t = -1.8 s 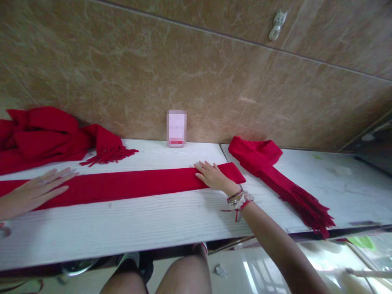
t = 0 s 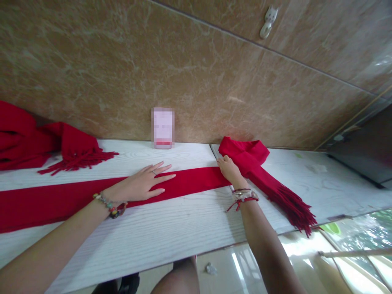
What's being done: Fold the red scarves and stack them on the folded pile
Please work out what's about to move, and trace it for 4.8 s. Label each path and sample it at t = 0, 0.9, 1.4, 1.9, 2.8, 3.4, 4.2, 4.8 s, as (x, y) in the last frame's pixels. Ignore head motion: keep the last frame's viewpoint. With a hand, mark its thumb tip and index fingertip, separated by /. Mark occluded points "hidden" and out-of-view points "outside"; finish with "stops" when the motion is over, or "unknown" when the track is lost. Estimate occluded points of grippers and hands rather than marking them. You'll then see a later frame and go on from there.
red fringed scarf: (92, 198) (92, 198) (92, 198) (92, 198) (65, 198) (59, 199) (79, 191) (107, 180)
left hand: (165, 190)/(174, 177) (173, 212)/(188, 198) (177, 211)/(191, 204) (175, 213)/(188, 196) (170, 201)/(179, 181) (170, 199)/(179, 182) (163, 181)/(171, 173) (173, 177)/(180, 171)
right hand: (218, 164)/(214, 164) (195, 180)/(192, 164) (197, 198)/(192, 168) (202, 181)/(199, 170) (233, 150)/(232, 148) (182, 196)/(183, 201) (186, 175)/(183, 175) (187, 173)/(181, 162)

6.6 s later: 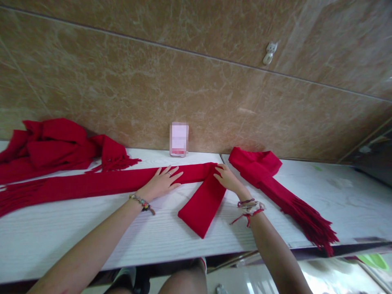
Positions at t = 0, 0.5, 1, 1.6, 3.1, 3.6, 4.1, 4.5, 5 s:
red fringed scarf: (132, 180) (145, 179) (149, 176) (144, 179) (144, 179) (144, 179) (146, 178) (117, 183) (187, 180)
left hand: (179, 183)/(182, 174) (199, 203)/(193, 204) (173, 202)/(176, 193) (185, 188)/(180, 172) (130, 183)/(130, 173) (63, 188)/(70, 181) (68, 183)/(62, 183) (58, 170)/(66, 168) (178, 170)/(182, 173)
right hand: (214, 174)/(211, 169) (223, 171)/(219, 168) (216, 173)/(214, 163) (211, 173)/(209, 165) (194, 187)/(186, 179) (161, 184)/(156, 172) (116, 198)/(112, 186) (137, 190)/(134, 179) (198, 179)/(192, 179)

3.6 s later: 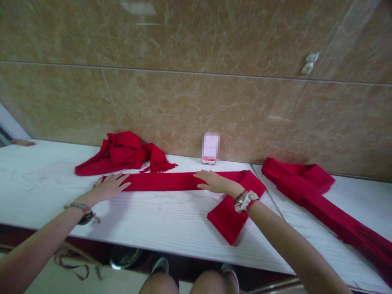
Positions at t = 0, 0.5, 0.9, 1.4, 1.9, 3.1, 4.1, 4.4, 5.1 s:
red fringed scarf: (178, 181) (186, 180) (171, 180) (220, 186) (225, 200) (227, 200) (225, 195) stops
left hand: (128, 181)/(131, 177) (132, 178)/(127, 177) (134, 167)/(136, 167) (213, 175)/(217, 179) (216, 187)/(220, 188) (235, 190)/(234, 188) (221, 181)/(221, 178) (218, 180)/(218, 179) (218, 179)/(220, 179)
right hand: (197, 187)/(192, 176) (162, 194)/(158, 184) (177, 190)/(174, 181) (230, 187)/(224, 186) (234, 200)/(229, 197) (240, 185)/(238, 187) (241, 191)/(252, 197) (237, 195)/(241, 192) (244, 192)/(255, 197)

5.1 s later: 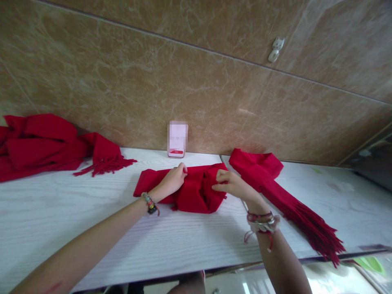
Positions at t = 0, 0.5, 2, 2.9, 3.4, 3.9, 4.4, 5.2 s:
red fringed scarf: (192, 189) (199, 195) (204, 189) (199, 193) (198, 193) (197, 195) (198, 195) (201, 203)
left hand: (184, 174)/(186, 174) (188, 182)/(191, 179) (191, 199)/(197, 180) (183, 216)/(193, 214) (171, 199)/(185, 191) (180, 200)/(179, 204) (181, 207)/(181, 205) (175, 187)/(180, 180)
right hand: (210, 187)/(220, 192) (237, 164)/(242, 178) (211, 178)/(211, 173) (210, 178)/(206, 168) (226, 172)/(215, 170) (225, 178)/(210, 171) (225, 178)/(214, 178) (238, 234)/(230, 224)

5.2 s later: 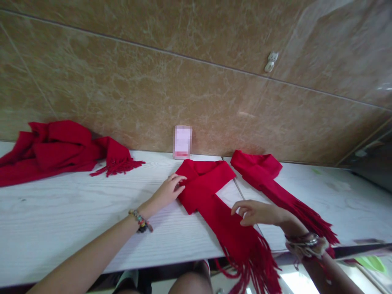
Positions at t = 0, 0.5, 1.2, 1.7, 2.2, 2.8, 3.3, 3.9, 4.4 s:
red fringed scarf: (207, 200) (207, 196) (199, 193) (198, 192) (201, 200) (207, 190) (201, 191) (193, 189) (193, 189)
left hand: (182, 185)/(187, 179) (180, 178)/(183, 171) (172, 171)/(174, 169) (179, 172)/(179, 165) unknown
right hand: (241, 226)/(234, 217) (221, 173)/(222, 163) (204, 174)/(200, 171) (207, 207)/(217, 206) (216, 212)/(218, 208) (223, 184)/(222, 182) (217, 180)/(214, 182) (209, 173)/(208, 169) (209, 183)/(206, 180)

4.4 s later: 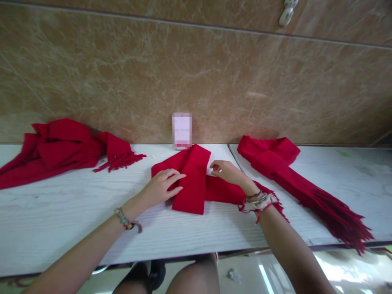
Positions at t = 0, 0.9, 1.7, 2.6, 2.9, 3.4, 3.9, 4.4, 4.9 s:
left hand: (181, 186)/(186, 177) (201, 198)/(204, 198) (181, 200)/(185, 189) (163, 196)/(175, 191) (162, 195)/(174, 193) (161, 196)/(170, 197) (161, 191)/(176, 188) (159, 199)/(173, 191) (166, 193)/(174, 180)
right hand: (213, 174)/(209, 171) (211, 167)/(197, 167) (208, 180)/(199, 173) (198, 213)/(189, 194) (197, 206)/(190, 196) (199, 181)/(201, 168) (201, 177)/(200, 169) (201, 177)/(197, 172) (190, 186)/(188, 174)

